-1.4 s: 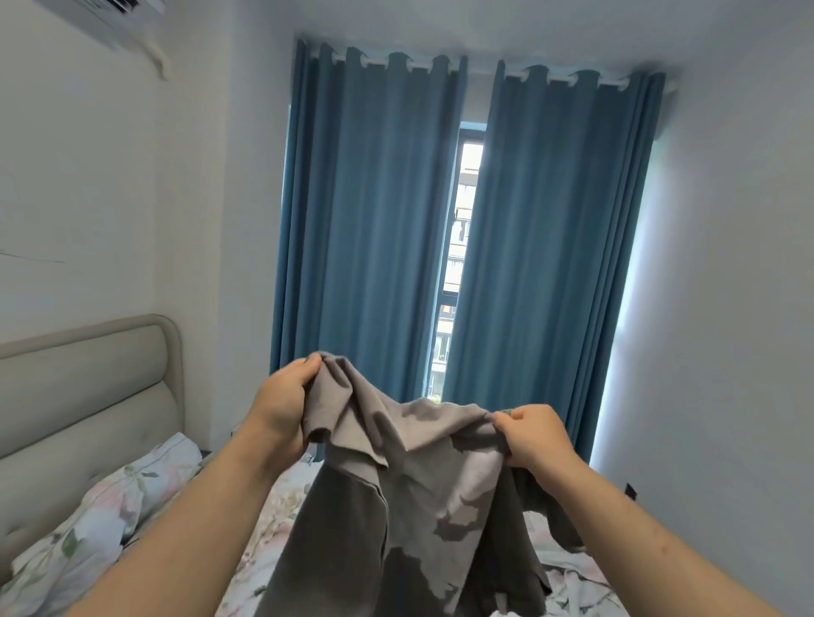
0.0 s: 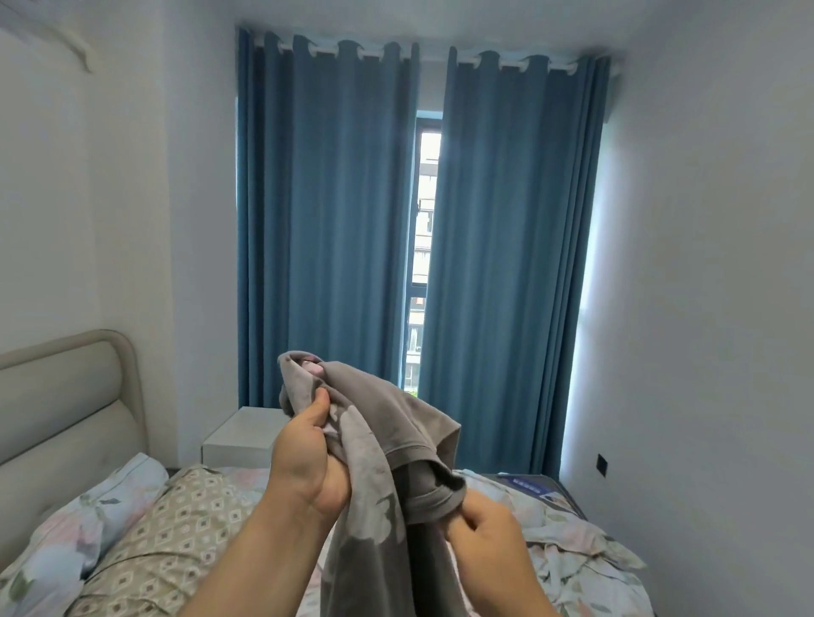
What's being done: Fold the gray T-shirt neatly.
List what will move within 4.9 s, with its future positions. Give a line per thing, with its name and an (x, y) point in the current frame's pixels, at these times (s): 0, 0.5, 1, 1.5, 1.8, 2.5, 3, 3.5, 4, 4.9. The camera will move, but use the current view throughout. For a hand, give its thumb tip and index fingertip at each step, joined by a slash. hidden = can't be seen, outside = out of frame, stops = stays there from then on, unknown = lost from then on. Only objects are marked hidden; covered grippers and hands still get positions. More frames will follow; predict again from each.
gray T-shirt: (382, 490) (370, 490) (408, 514) (375, 512) (373, 514) (418, 572) outside outside outside outside
left hand: (324, 385)/(350, 381) (327, 438)/(339, 424) (392, 440)/(374, 412) (373, 438)/(386, 428) (378, 436)/(382, 424) (285, 406)/(313, 399) outside outside outside outside
right hand: (426, 496)/(424, 517) (452, 402)/(434, 404) (388, 345)/(375, 364) (436, 490)/(405, 475) (400, 522)/(381, 526) (460, 444)/(465, 465) (404, 427)/(407, 431) (357, 423)/(362, 431) (389, 403)/(391, 409) (299, 599)/(303, 616)

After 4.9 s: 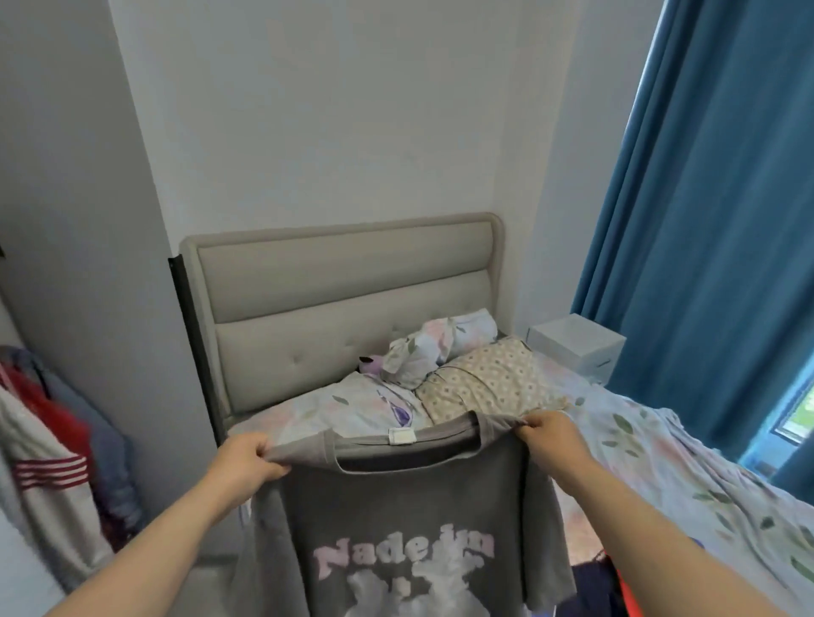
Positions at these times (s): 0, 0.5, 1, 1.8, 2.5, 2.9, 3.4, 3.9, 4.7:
gray T-shirt: (407, 541) (350, 500) (348, 510) (352, 515) (357, 533) (364, 524) (376, 509) (386, 495) (412, 495)
left hand: (287, 472)/(268, 471) (289, 470)/(285, 469) (309, 460)/(293, 458) (307, 470)/(292, 460) (376, 520)/(361, 501) (424, 487)/(411, 471) (421, 491)/(413, 476) (424, 475)/(419, 479) (415, 435)/(416, 436)
right hand: (520, 431)/(517, 441) (411, 439)/(404, 439) (374, 441)/(397, 431) (376, 454)/(397, 437) (428, 477)/(431, 473) (435, 480)/(443, 486) (454, 459)/(453, 459) (449, 456)/(449, 459) (458, 458)/(453, 454)

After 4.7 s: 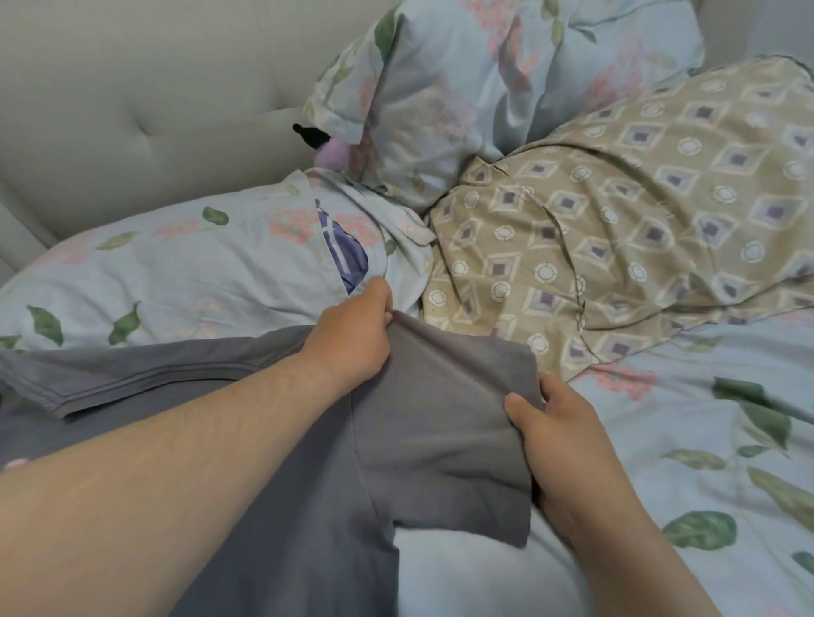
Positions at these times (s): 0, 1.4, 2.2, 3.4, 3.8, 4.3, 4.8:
gray T-shirt: (305, 502) (101, 558) (217, 546) (78, 543) outside (40, 601) (61, 599)
left hand: (380, 312)/(381, 314) (231, 418)/(263, 402) (341, 319)/(333, 334) (204, 588)/(202, 510) (92, 615)/(75, 520) outside outside
right hand: (506, 400)/(487, 383) (385, 434)/(356, 432) (389, 553)/(370, 552) (269, 497)/(293, 416) (239, 525)/(298, 429) outside outside

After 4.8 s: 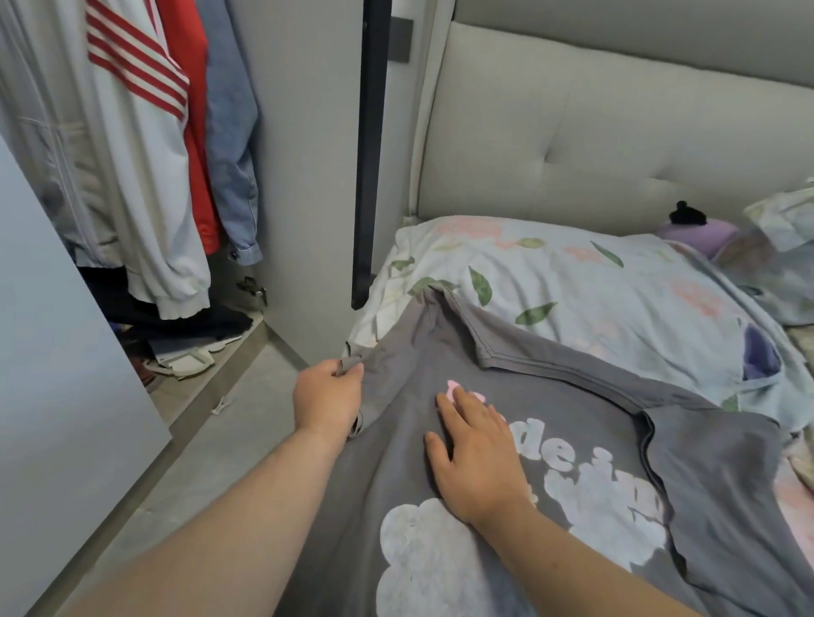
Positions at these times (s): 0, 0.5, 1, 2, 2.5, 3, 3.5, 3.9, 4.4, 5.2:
gray T-shirt: (509, 509) (512, 504) (507, 505) (521, 470) (532, 475) (532, 480) (528, 490) (522, 494) (525, 502) outside
left hand: (359, 363)/(359, 382) (325, 349)/(323, 345) (429, 399)/(412, 374) (439, 362)/(451, 333) (507, 373)/(500, 329) (500, 373)/(490, 338) (499, 371)/(491, 333) (499, 373)/(491, 335) (494, 373)/(489, 335) outside/(414, 603)
right hand: (432, 431)/(439, 390) (433, 427)/(440, 388) (514, 407)/(527, 383) (527, 324)/(525, 282) (642, 377)/(634, 370) (652, 354)/(661, 360) (663, 431)/(653, 402) (710, 401)/(723, 416) (647, 469)/(655, 421) outside

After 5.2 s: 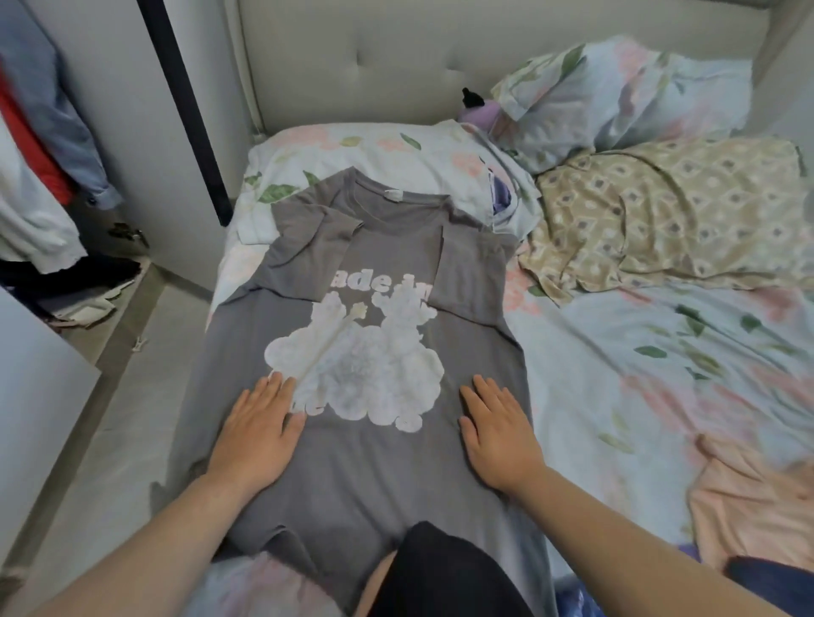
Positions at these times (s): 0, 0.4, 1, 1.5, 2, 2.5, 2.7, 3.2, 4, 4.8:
gray T-shirt: (362, 375) (365, 383) (367, 382) (372, 393) (367, 390) (427, 424) (444, 468) (443, 572) (392, 402) (376, 391)
left hand: (297, 409)/(289, 374) (197, 495)/(183, 516) (196, 545)/(155, 549) (86, 489)/(92, 492) outside outside outside outside (194, 300)/(182, 303) (223, 361)/(210, 337)
right hand: (463, 415)/(465, 385) (521, 539)/(538, 558) (564, 566)/(571, 563) (612, 504)/(624, 501) (664, 423)/(668, 416) outside outside outside (588, 299)/(578, 295) (552, 340)/(550, 335)

